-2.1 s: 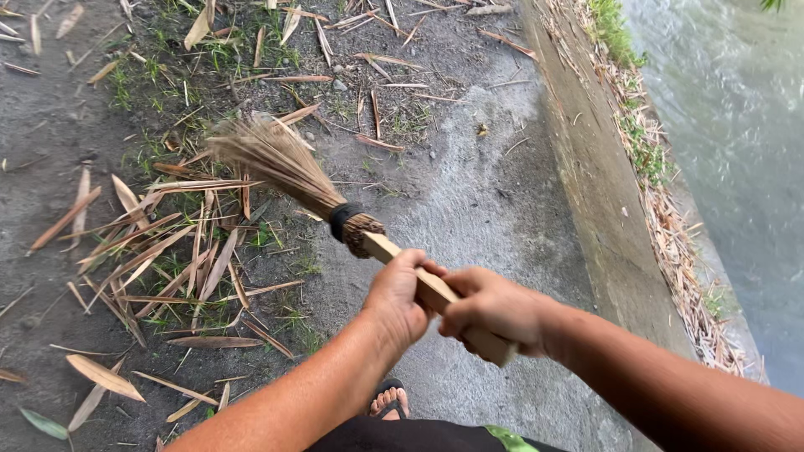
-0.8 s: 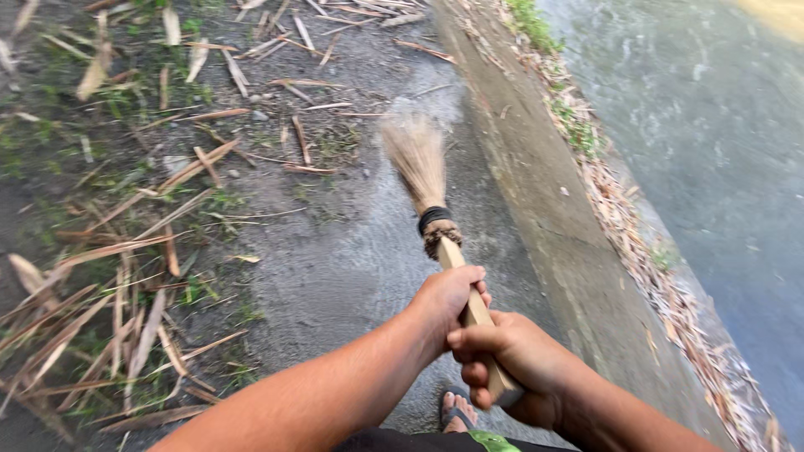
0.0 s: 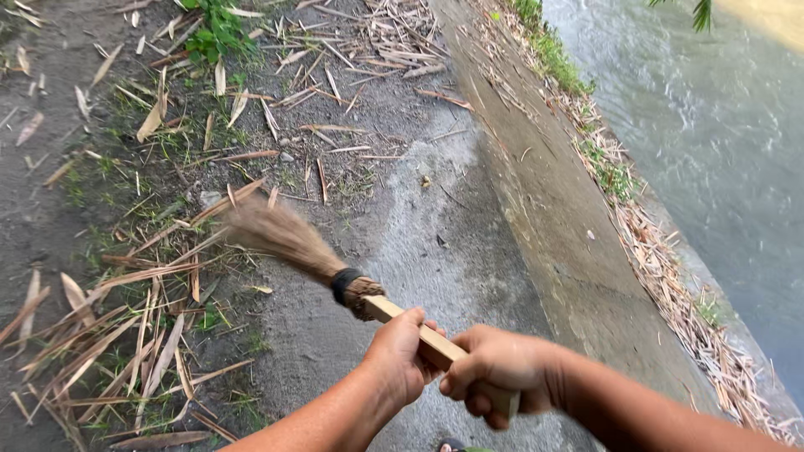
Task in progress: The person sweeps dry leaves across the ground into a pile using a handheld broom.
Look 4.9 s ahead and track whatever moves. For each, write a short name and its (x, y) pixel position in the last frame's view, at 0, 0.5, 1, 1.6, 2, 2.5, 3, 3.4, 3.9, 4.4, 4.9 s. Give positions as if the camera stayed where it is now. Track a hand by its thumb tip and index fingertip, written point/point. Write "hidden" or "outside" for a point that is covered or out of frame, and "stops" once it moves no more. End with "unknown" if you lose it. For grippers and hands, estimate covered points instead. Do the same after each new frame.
stick broom with wooden handle: (356, 291) (452, 289) (298, 228) (447, 218) (319, 236) (345, 189) (306, 231) (281, 183) (454, 151) (332, 169) (371, 137)
pile of dry bamboo leaves: (126, 320) (127, 275) (105, 291) (116, 293) (116, 293) (116, 293) (116, 293) (123, 289) (150, 261) stops
left hand: (418, 310)/(426, 321) (470, 333)/(463, 340) (361, 252)/(363, 258) (480, 248)/(476, 256) (370, 258)/(372, 265) (402, 229)/(403, 234) (348, 257)/(353, 264) (346, 211)/(350, 217) (473, 195)/(473, 203) (366, 203)/(369, 207) (413, 181)/(414, 185)
right hand: (449, 394)/(445, 383) (403, 350)/(406, 356) (345, 292)/(349, 293) (429, 262)/(431, 265) (340, 291)/(345, 293) (344, 269)/(351, 267) (313, 284)/(318, 290) (352, 252)/(351, 252) (438, 212)/(440, 219) (339, 209)/(346, 214) (376, 189)/(380, 194)

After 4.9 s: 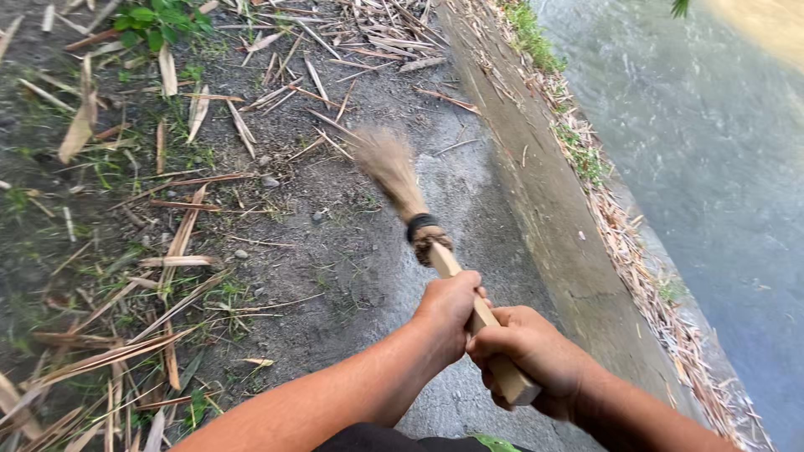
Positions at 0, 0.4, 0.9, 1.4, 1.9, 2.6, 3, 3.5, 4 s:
stick broom with wooden handle: (427, 235) (416, 231) (374, 219) (378, 218) (421, 183) (419, 186) (307, 151) (275, 188) (255, 104)
left hand: (476, 281)/(479, 287) (447, 255)/(454, 263) (445, 253)/(447, 258) (420, 245)/(421, 250) (463, 208)/(464, 218) (444, 218)/(442, 223) (379, 180)/(384, 188) (333, 213)/(329, 220) (331, 134)/(334, 141)
right hand: (470, 349)/(469, 348) (425, 288)/(432, 297) (452, 313)/(451, 316) (410, 284)/(415, 287) (508, 261)/(498, 263) (438, 240)/(440, 244) (413, 217)/(399, 217) (320, 243)/(324, 250) (326, 180)/(328, 183)

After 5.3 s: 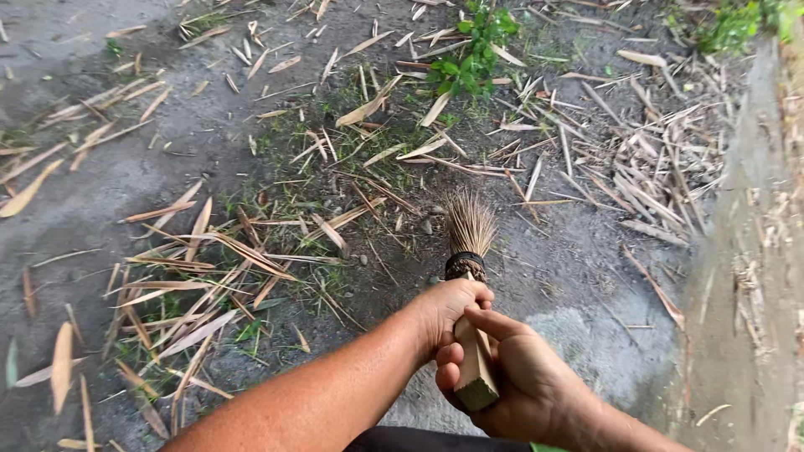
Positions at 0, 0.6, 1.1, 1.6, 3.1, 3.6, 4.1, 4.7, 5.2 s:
stick broom with wooden handle: (466, 267) (256, 245) (305, 280) (303, 266) (171, 357) (187, 406) outside outside outside
pile of dry bamboo leaves: (207, 282) (70, 289) (94, 283) (94, 283) outside outside outside outside outside
left hand: (491, 299)/(485, 306) (306, 265)/(306, 279) (350, 304)/(346, 313) (355, 311)/(354, 323) (252, 400)/(242, 413) (274, 427)/(267, 440) outside outside outside
right hand: (469, 311)/(455, 333) (260, 296)/(250, 316) (287, 334)/(288, 341) (307, 378)/(310, 365) outside outside outside outside outside

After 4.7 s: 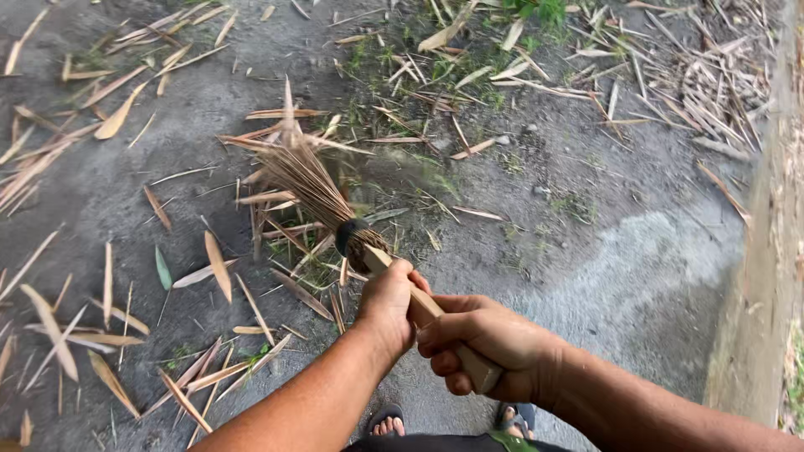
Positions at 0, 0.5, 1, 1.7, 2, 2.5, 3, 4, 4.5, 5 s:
stick broom with wooden handle: (357, 240) (475, 240) (390, 216) (451, 221) (399, 201) (383, 250) (421, 248) (553, 252) (382, 287) (410, 249)
pile of dry bamboo leaves: (286, 201) (261, 192) (289, 186) stops
left hand: (417, 268)/(418, 280) (505, 275)/(502, 285) (450, 243)/(452, 251) (495, 248)/(495, 254) (450, 237)/(451, 241) (414, 262)/(418, 272) (446, 260)/(452, 275) (572, 271)/(569, 289) (419, 299)/(424, 317) (476, 272)/(472, 284)
right hand: (429, 333)/(413, 318) (462, 320)/(463, 330) (487, 314)/(462, 299) (518, 299)/(506, 291) (446, 304)/(437, 301) (391, 295)/(393, 298) (434, 303)/(440, 309) (618, 382)/(599, 371) (404, 373)/(401, 370) (456, 392)/(443, 346)

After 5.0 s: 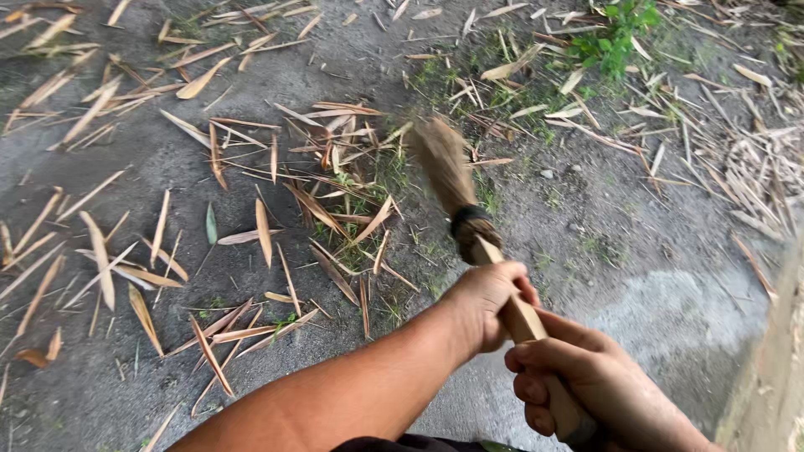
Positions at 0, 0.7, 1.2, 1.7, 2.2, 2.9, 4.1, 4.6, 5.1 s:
stick broom with wooden handle: (474, 230) (388, 243) (523, 327) (492, 289) (423, 373) (304, 374) (291, 398) outside (134, 421)
pile of dry bamboo leaves: (333, 169) (312, 176) (374, 190) (389, 223) (264, 242) (158, 207) (235, 188) (220, 186) (220, 186)
left hand: (522, 267)/(517, 277) (430, 272)/(430, 284) (535, 355)/(529, 365) (515, 320)/(512, 332) (453, 389)/(443, 399) (358, 402)/(351, 417) (369, 383)/(365, 399) (383, 438)/(371, 450) (255, 424)/(241, 439)
right hand: (517, 347)/(500, 314) (442, 328)/(422, 313) (519, 405)/(514, 406) (566, 431)/(545, 416) outside outside outside outside outside

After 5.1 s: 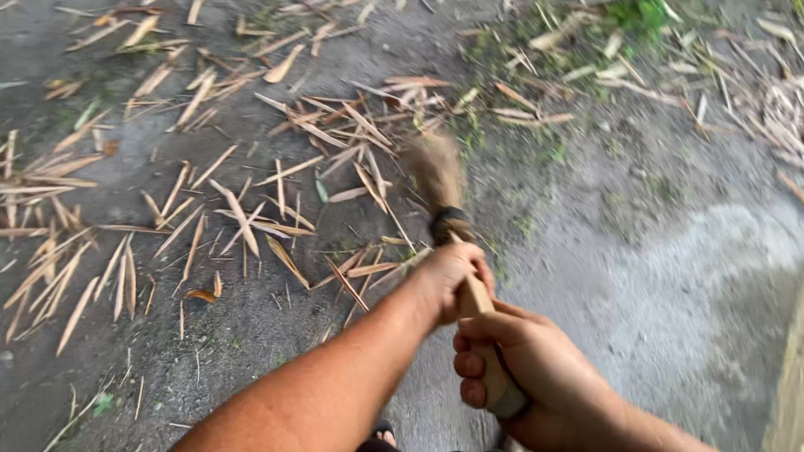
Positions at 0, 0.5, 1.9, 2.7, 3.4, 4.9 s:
stick broom with wooden handle: (450, 227) (386, 245) (434, 246) (614, 184) (448, 104) (635, 116)
pile of dry bamboo leaves: (345, 138) (333, 129) (332, 126) (332, 126) (359, 47) (537, 16)
left hand: (487, 260)/(482, 268) (415, 265)/(414, 274) (455, 261)/(453, 269) (607, 213)/(602, 219) (477, 136)/(477, 142) (630, 154)/(631, 161)
right hand: (468, 321)/(463, 318) (384, 310)/(384, 308) (435, 290)/(436, 291) (643, 235)/(638, 233) (516, 138)/(498, 133) (674, 121)/(681, 128)

